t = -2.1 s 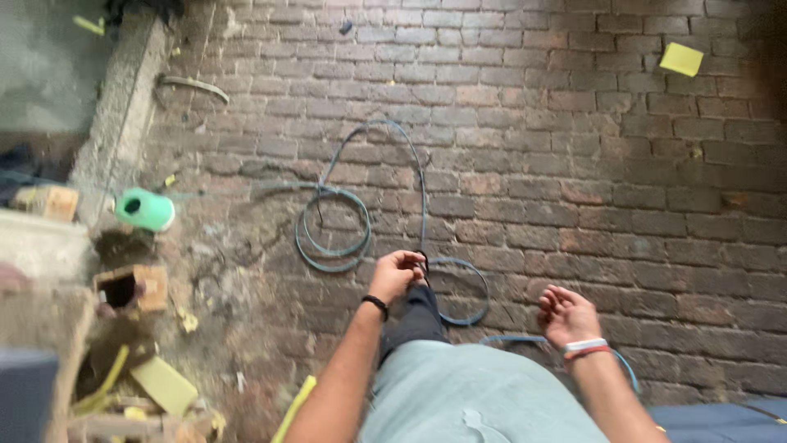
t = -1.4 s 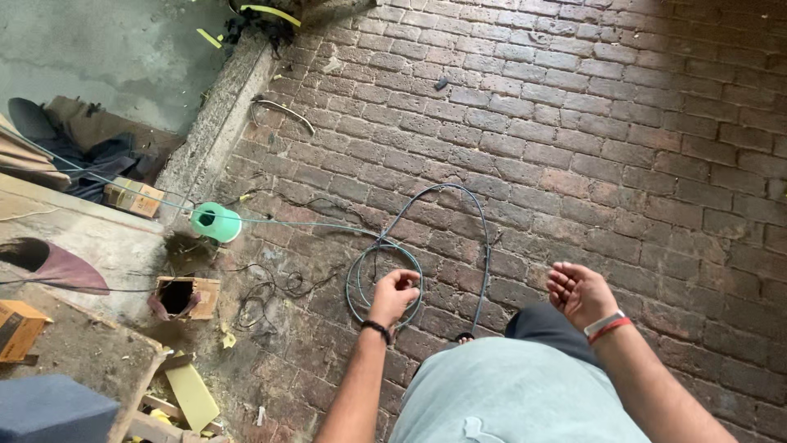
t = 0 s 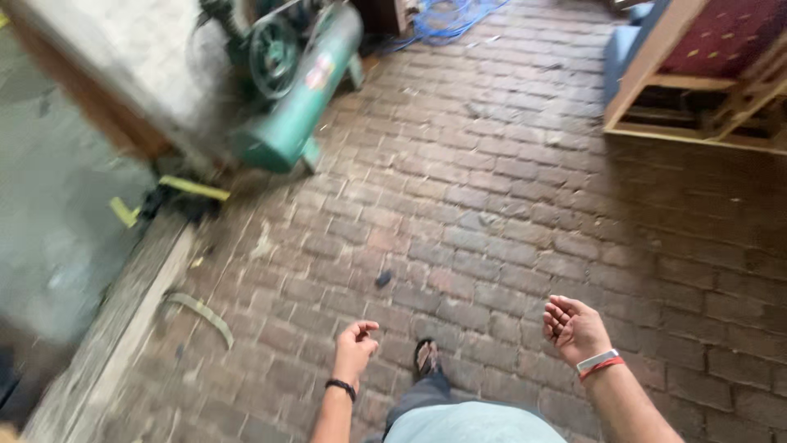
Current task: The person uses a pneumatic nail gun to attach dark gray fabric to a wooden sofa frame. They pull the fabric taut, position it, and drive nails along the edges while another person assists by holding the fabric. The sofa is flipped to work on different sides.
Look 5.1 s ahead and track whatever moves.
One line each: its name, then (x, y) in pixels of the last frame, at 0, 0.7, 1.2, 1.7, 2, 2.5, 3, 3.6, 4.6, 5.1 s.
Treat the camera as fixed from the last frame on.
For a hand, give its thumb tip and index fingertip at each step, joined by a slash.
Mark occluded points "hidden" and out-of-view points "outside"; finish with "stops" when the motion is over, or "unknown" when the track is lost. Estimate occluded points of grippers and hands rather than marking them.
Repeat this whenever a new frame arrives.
left hand: (377, 343)/(379, 326) (434, 134)/(445, 126) (465, 32)/(471, 24) outside outside outside outside outside outside outside
right hand: (562, 298)/(554, 300) (608, 98)/(598, 101) (615, 6)/(607, 11) outside outside outside outside outside outside outside

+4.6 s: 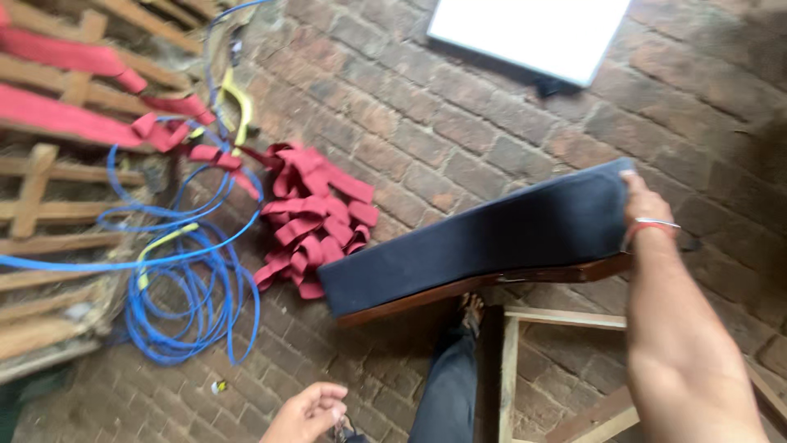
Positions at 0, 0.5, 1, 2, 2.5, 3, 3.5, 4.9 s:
dark gray upholstered sofa armrest: (486, 246) (411, 272) (356, 260) (239, 292) (198, 382) outside outside outside
left hand: (338, 414)/(343, 394) (319, 377)/(308, 326) (164, 407)/(155, 351) outside outside outside outside outside
right hand: (626, 176)/(626, 174) (361, 340)/(419, 285) (178, 400)/(175, 356) (134, 367)/(158, 375) outside outside outside outside

